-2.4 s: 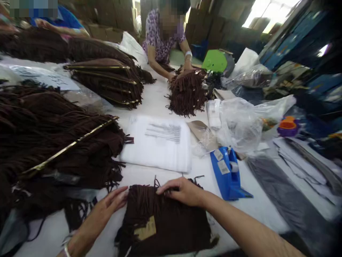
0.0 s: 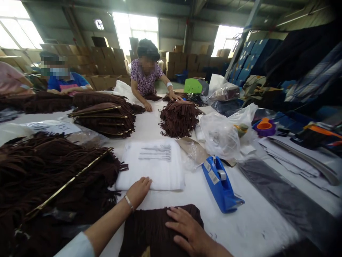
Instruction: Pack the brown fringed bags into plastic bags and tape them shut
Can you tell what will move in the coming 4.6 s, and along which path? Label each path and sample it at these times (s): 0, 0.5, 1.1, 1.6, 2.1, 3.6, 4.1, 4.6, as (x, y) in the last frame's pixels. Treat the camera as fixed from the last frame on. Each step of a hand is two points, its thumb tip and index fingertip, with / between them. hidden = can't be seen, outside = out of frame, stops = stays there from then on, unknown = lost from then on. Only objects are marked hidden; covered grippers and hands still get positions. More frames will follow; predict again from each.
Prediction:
brown fringed bag: (160, 234) (159, 226) (155, 221) (155, 221) (155, 221) hidden hidden outside
clear plastic bag: (151, 164) (152, 165) (151, 166) (151, 171) (152, 168) hidden hidden (160, 233)
left hand: (145, 189)/(152, 184) (147, 185)/(146, 185) (150, 174)/(148, 177) (147, 167)/(148, 168) (148, 179)/(149, 180) unknown
right hand: (176, 244)/(167, 226) (177, 230)/(168, 224) (155, 193)/(151, 187) (159, 176)/(158, 188) (172, 170)/(168, 173) unknown

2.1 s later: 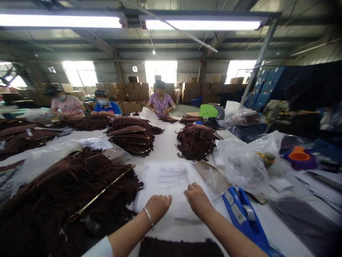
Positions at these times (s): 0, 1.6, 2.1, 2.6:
brown fringed bag: (181, 250) hidden hidden outside
clear plastic bag: (170, 189) hidden hidden outside

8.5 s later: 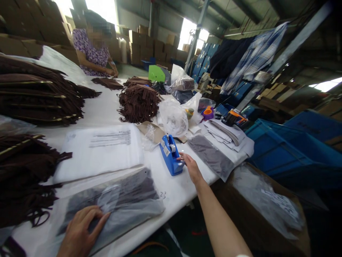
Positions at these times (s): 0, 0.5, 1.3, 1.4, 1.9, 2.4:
brown fringed bag: (110, 206) (110, 213) (102, 215) (103, 214) (101, 216) (84, 224)
clear plastic bag: (110, 209) (110, 217) (102, 219) (103, 218) (102, 219) (76, 232)
strip of clear tape: (180, 156) (180, 175) (119, 219) (122, 212) (122, 201) (103, 233)
left hand: (107, 221)/(100, 218) (104, 219)/(100, 223) (102, 221)/(98, 225) (102, 220)/(98, 225) (99, 222)/(98, 222) (93, 245)/(99, 232)
right hand: (185, 159)/(181, 157) (179, 172)/(189, 157) (121, 218)/(128, 216) (123, 220)/(128, 212) (119, 197)/(118, 190) (106, 230)/(105, 211)

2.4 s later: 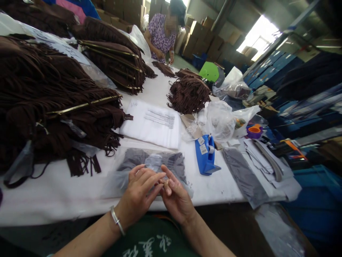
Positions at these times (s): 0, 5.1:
left hand: (158, 186)/(165, 180) (29, 97)/(40, 91)

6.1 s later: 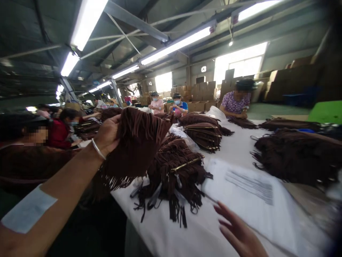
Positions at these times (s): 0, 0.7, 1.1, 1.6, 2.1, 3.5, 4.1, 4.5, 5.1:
brown fringed bag: (136, 145) outside (245, 253) (242, 253) (239, 251) (240, 247) (241, 250) (243, 250) outside
left hand: (132, 122)/(133, 116) (204, 230)/(206, 220) (170, 253)/(171, 243) outside outside (183, 253)/(188, 245) (206, 228)/(206, 231) outside (198, 212)/(207, 212)
right hand: (213, 220)/(214, 194) outside outside/(226, 252) outside/(205, 240) outside outside/(214, 230) outside/(222, 240) outside/(216, 235) outside/(217, 252)

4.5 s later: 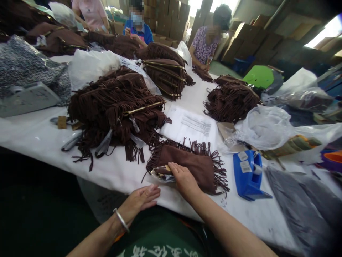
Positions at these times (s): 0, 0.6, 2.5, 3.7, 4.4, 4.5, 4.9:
brown fringed bag: (187, 167) (185, 173) (189, 177) (192, 174) (198, 175) (198, 174) (192, 178)
left hand: (153, 186)/(160, 187) (156, 152)/(164, 150) unknown
right hand: (177, 176)/(169, 164) (176, 188)/(169, 173) (243, 177)/(229, 176) (217, 184)/(202, 182) (201, 180)/(194, 176) (218, 184)/(212, 176) (226, 174)/(223, 172)

